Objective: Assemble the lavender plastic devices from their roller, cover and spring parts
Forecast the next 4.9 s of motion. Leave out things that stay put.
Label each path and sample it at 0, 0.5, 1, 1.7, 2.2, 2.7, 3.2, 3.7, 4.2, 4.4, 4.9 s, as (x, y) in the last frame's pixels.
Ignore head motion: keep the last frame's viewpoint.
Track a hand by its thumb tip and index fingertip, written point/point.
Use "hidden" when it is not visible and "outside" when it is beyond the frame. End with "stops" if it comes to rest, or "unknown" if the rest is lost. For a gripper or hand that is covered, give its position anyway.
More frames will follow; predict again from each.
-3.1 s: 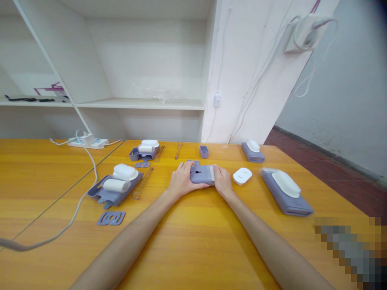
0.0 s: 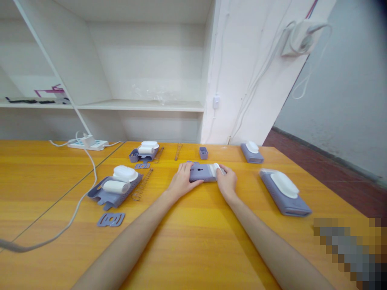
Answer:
white oval cover: (216, 169) (211, 166) (204, 169) (200, 169) stops
right hand: (219, 168)/(219, 165) (210, 168)/(209, 162) (206, 172)/(204, 165) (203, 173)/(204, 163) (202, 173)/(204, 163) (202, 173)/(204, 163) (202, 173)/(203, 163) (202, 173)/(203, 164) (203, 170)/(204, 165) stops

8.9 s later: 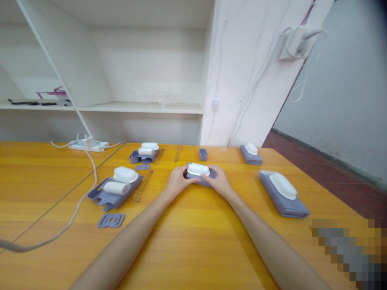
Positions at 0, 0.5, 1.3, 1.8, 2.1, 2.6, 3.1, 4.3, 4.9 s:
left hand: (199, 180)/(192, 167) (199, 181)/(193, 169) (198, 182)/(190, 172) (200, 184)/(191, 172) (202, 187)/(195, 174) (195, 173)/(195, 171) (190, 171)/(191, 171) (189, 174)/(187, 174) (186, 173)/(184, 168)
right hand: (201, 176)/(204, 168) (202, 176)/(204, 170) (199, 183)/(204, 171) (202, 175)/(206, 166) (219, 164)/(214, 166) (209, 172)/(206, 169) (207, 173)/(204, 168) (207, 173)/(204, 168) (202, 175)/(202, 165)

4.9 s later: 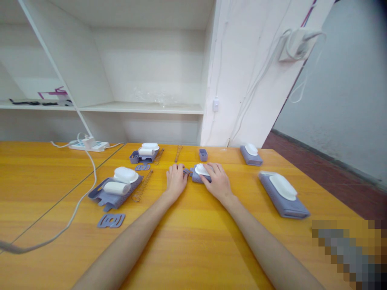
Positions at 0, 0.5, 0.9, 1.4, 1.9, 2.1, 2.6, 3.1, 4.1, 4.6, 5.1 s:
lavender plastic housing: (203, 176) (204, 174) (211, 174) (210, 168) stops
white oval cover: (202, 169) (203, 167) (209, 168) (209, 162) stops
lavender slotted plate: (187, 172) (189, 173) (195, 176) (200, 170) (199, 173) (198, 176) (196, 182) (196, 178) (197, 172) (201, 177) (198, 175)
metal coil spring: (178, 154) (178, 154) (178, 154) (178, 154) (178, 154) (179, 153) (183, 156) (193, 157) (216, 160) (217, 163) (213, 170)
left hand: (187, 173)/(184, 169) (192, 172)/(192, 172) (196, 176)/(198, 171) (185, 167)/(182, 161) (185, 168)/(179, 159) (185, 167)/(180, 161) (178, 164)/(179, 162) (197, 177)/(199, 170) (197, 176)/(194, 172) (202, 176)/(200, 179) (200, 174)/(196, 175)
right hand: (202, 175)/(203, 166) (202, 176)/(202, 164) (197, 181)/(197, 175) (204, 177)/(206, 179) (203, 180)/(204, 183) (201, 181)/(201, 183) (200, 183)/(198, 184) (203, 177)/(198, 175) (210, 171)/(225, 157) (207, 171)/(227, 156) (202, 174)/(204, 165)

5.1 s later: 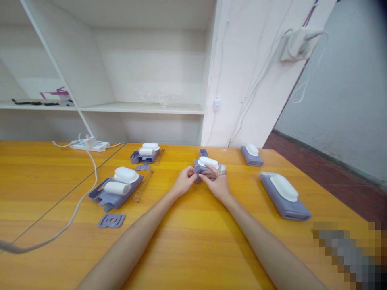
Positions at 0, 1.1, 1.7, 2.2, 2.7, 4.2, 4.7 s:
metal coil spring: (213, 171) (216, 176) (220, 172) (220, 170) (215, 177) (211, 180) (214, 173)
left hand: (200, 174)/(197, 175) (201, 176)/(198, 168) (201, 177)/(202, 172) (204, 180)/(204, 173) (200, 177)/(202, 176) (198, 171)/(198, 169) (200, 177)/(200, 167)
right hand: (202, 175)/(204, 166) (203, 174)/(206, 169) (208, 169)/(207, 172) (209, 168)/(210, 177) (201, 177)/(202, 169) (199, 180)/(200, 177) (200, 177)/(201, 177)

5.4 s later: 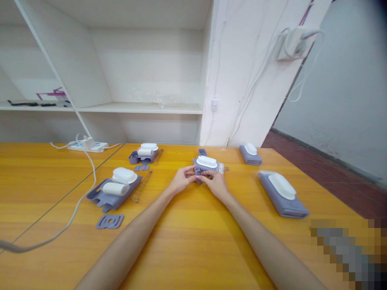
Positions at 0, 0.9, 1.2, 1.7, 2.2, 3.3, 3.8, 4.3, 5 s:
metal coil spring: (213, 172) (211, 173) (207, 172) (204, 172) (200, 166) (195, 168) (197, 170) (199, 169) (203, 169)

